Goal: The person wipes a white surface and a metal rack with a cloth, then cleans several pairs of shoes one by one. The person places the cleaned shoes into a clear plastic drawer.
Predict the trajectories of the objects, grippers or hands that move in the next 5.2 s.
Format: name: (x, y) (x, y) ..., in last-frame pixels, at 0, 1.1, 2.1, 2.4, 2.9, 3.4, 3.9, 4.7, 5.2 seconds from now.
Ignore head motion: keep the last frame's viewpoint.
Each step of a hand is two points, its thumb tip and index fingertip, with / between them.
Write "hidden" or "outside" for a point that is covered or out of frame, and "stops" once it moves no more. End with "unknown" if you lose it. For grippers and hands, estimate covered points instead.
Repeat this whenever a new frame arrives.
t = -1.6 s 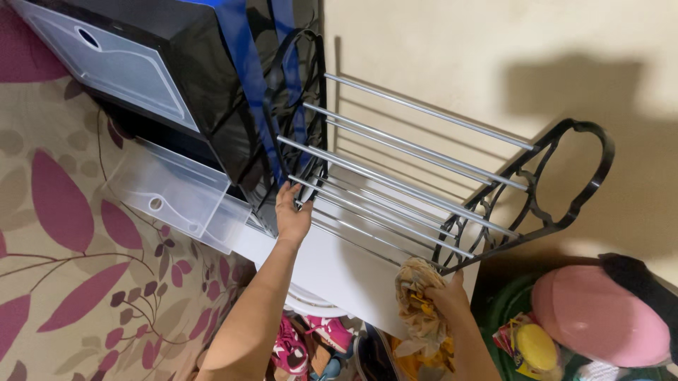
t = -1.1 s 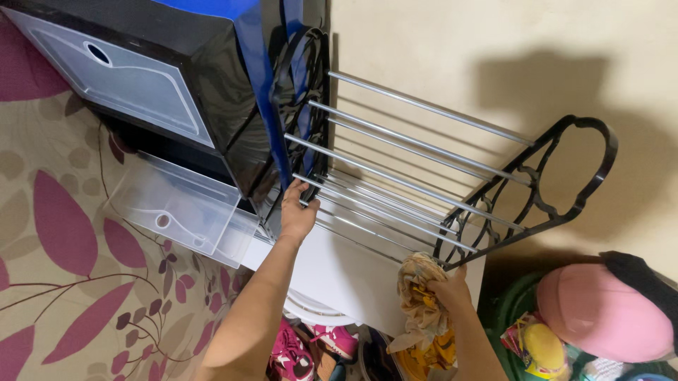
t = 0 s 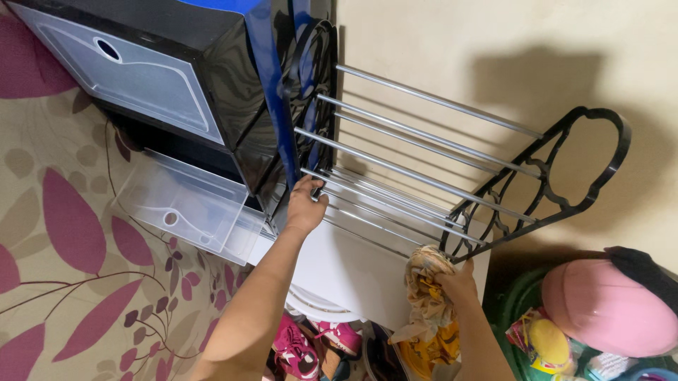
black metal shoe rack with silver bars: (434, 175) (452, 192) stops
cream and yellow cloth: (429, 307) (414, 306) outside outside outside outside outside outside outside
navy sneaker with tan stripe: (379, 355) (379, 355) (379, 355) (379, 355) (379, 355) (379, 355) (379, 355) (399, 355) outside
left hand: (324, 195)/(319, 183) (310, 295)/(310, 284) (321, 378)/(335, 360) outside outside outside outside outside outside
right hand: (436, 277)/(474, 255) (419, 302)/(437, 281) (376, 373)/(365, 356) outside outside outside outside outside outside

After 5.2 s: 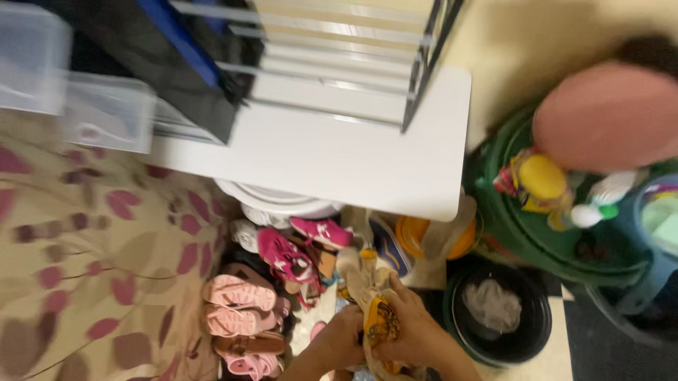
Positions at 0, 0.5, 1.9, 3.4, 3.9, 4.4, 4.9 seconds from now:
cream and yellow cloth: (373, 302) (405, 274) (364, 270) (41, 315) (310, 242) (160, 308) (131, 354)
navy sneaker with tan stripe: (352, 317) outside outside hidden hidden outside hidden
left hand: (380, 347)/(385, 326) (289, 331)/(283, 340) outside unknown
right hand: (379, 349)/(378, 289) (407, 292)/(391, 244) (349, 270)/(328, 228) unknown

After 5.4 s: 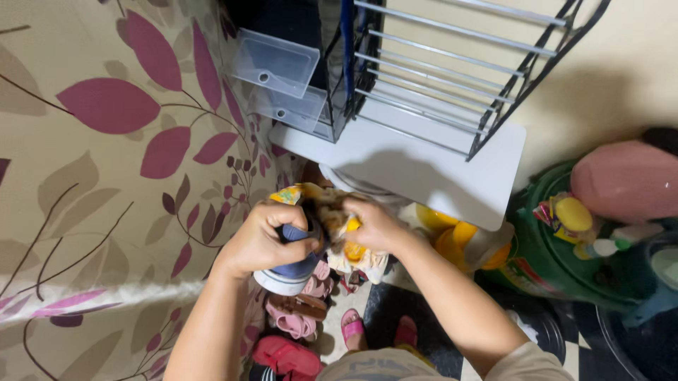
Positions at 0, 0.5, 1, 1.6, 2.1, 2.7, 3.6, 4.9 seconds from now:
cream and yellow cloth: (347, 235) (453, 227) (426, 161) (465, 183) stops
navy sneaker with tan stripe: (291, 252) (319, 244) (358, 215) (381, 164) (379, 175) stops
left hand: (314, 248)/(296, 245) (340, 215)/(328, 220) (379, 209)/(375, 193) (377, 189)/(380, 186) (306, 129)/(310, 128) (307, 121)/(313, 121) (312, 111)/(317, 105) (300, 102)/(303, 101)
right hand: (351, 234)/(345, 204) (449, 217)/(441, 197) (433, 199)/(426, 178) (412, 177)/(417, 170) (338, 139)/(332, 123) (336, 135)/(333, 120) (340, 126)/(345, 124) (340, 124)/(343, 128)

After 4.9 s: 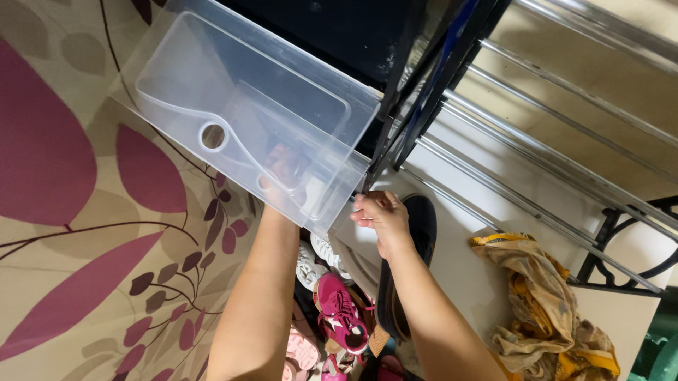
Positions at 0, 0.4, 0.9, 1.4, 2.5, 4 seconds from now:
left hand: (294, 148)/(299, 146) (289, 152)/(291, 142) (281, 134)/(283, 123) (281, 129)/(286, 121) (395, 373)/(398, 370) outside
right hand: (361, 197)/(365, 199) (359, 193)/(364, 196) (360, 194)/(365, 195) (365, 190)/(375, 195) outside outside

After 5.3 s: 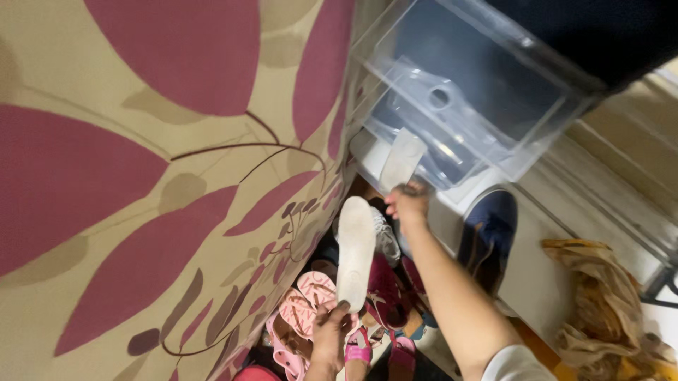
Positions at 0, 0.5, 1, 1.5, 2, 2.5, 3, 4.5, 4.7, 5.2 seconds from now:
navy sneaker with tan stripe: (487, 243) (487, 243) (487, 243) (487, 243) (487, 243) (476, 245) (475, 243) (393, 130) (398, 111) (392, 105)
off-white shoe insole: (355, 252) (358, 196) (381, 181) hidden hidden hidden hidden hidden hidden hidden
left hand: (345, 305)/(340, 302) (357, 246)/(350, 245) (366, 229)/(361, 228) (383, 249)/(375, 239) (376, 271)/(370, 262) (465, 299)/(438, 283) (473, 296)/(439, 281) (362, 229)/(343, 217) (357, 230)/(344, 220) (358, 213)/(345, 203)
right hand: (394, 194)/(398, 186) (401, 143)/(398, 143) (378, 224)/(378, 230) (420, 166)/(421, 164) (405, 171)/(403, 171) (493, 283)/(504, 273) (473, 285)/(488, 274) (396, 140)/(396, 133) (407, 115)/(413, 110) (410, 105)/(406, 105)

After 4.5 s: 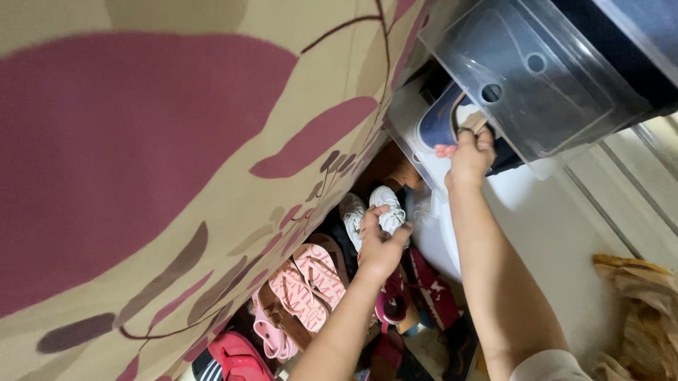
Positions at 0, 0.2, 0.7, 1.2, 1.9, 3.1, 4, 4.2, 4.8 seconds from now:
cream and yellow cloth: (641, 317) (641, 317) (641, 317) (641, 317) (641, 317) (641, 317) outside outside outside
navy sneaker with tan stripe: (453, 119) (459, 95) (448, 87) hidden hidden hidden hidden hidden hidden
navy sneaker with tan stripe: (464, 364) (464, 364) (464, 364) (464, 364) (464, 364) outside outside outside outside
left hand: (409, 227)/(386, 210) (401, 227)/(384, 212) (405, 208)/(389, 193) (406, 210)/(395, 192) outside/(413, 380) outside outside outside outside
right hand: (463, 130)/(464, 122) (479, 103)/(485, 98) (476, 93)/(471, 92) (425, 179)/(434, 166) outside outside outside outside outside

